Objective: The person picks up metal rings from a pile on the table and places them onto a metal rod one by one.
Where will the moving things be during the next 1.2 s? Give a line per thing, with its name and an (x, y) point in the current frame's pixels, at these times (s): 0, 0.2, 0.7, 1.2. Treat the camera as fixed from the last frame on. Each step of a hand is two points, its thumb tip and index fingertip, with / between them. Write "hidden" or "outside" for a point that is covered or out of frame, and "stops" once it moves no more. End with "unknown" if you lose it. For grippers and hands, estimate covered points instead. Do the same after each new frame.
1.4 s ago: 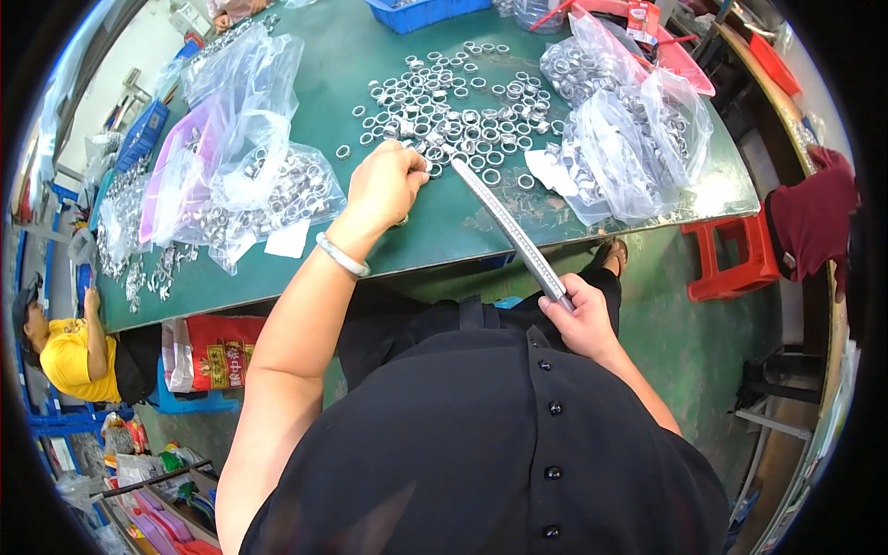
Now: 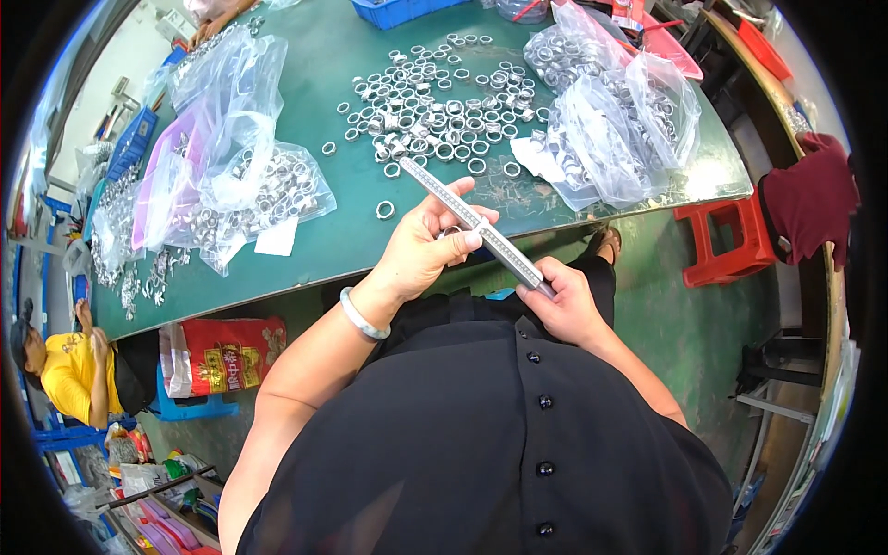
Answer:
tapered metal ring-sizing rod: (477, 225) (479, 225) (499, 234) (519, 224)
silver metal ring: (481, 226) (483, 226) (382, 152) hidden
small bunch of silver rings: (451, 234) (453, 233) (375, 176) (404, 161)
left hand: (478, 235)/(469, 182) (478, 233)/(469, 181) (375, 148)/(379, 127) (411, 131)/(419, 128)

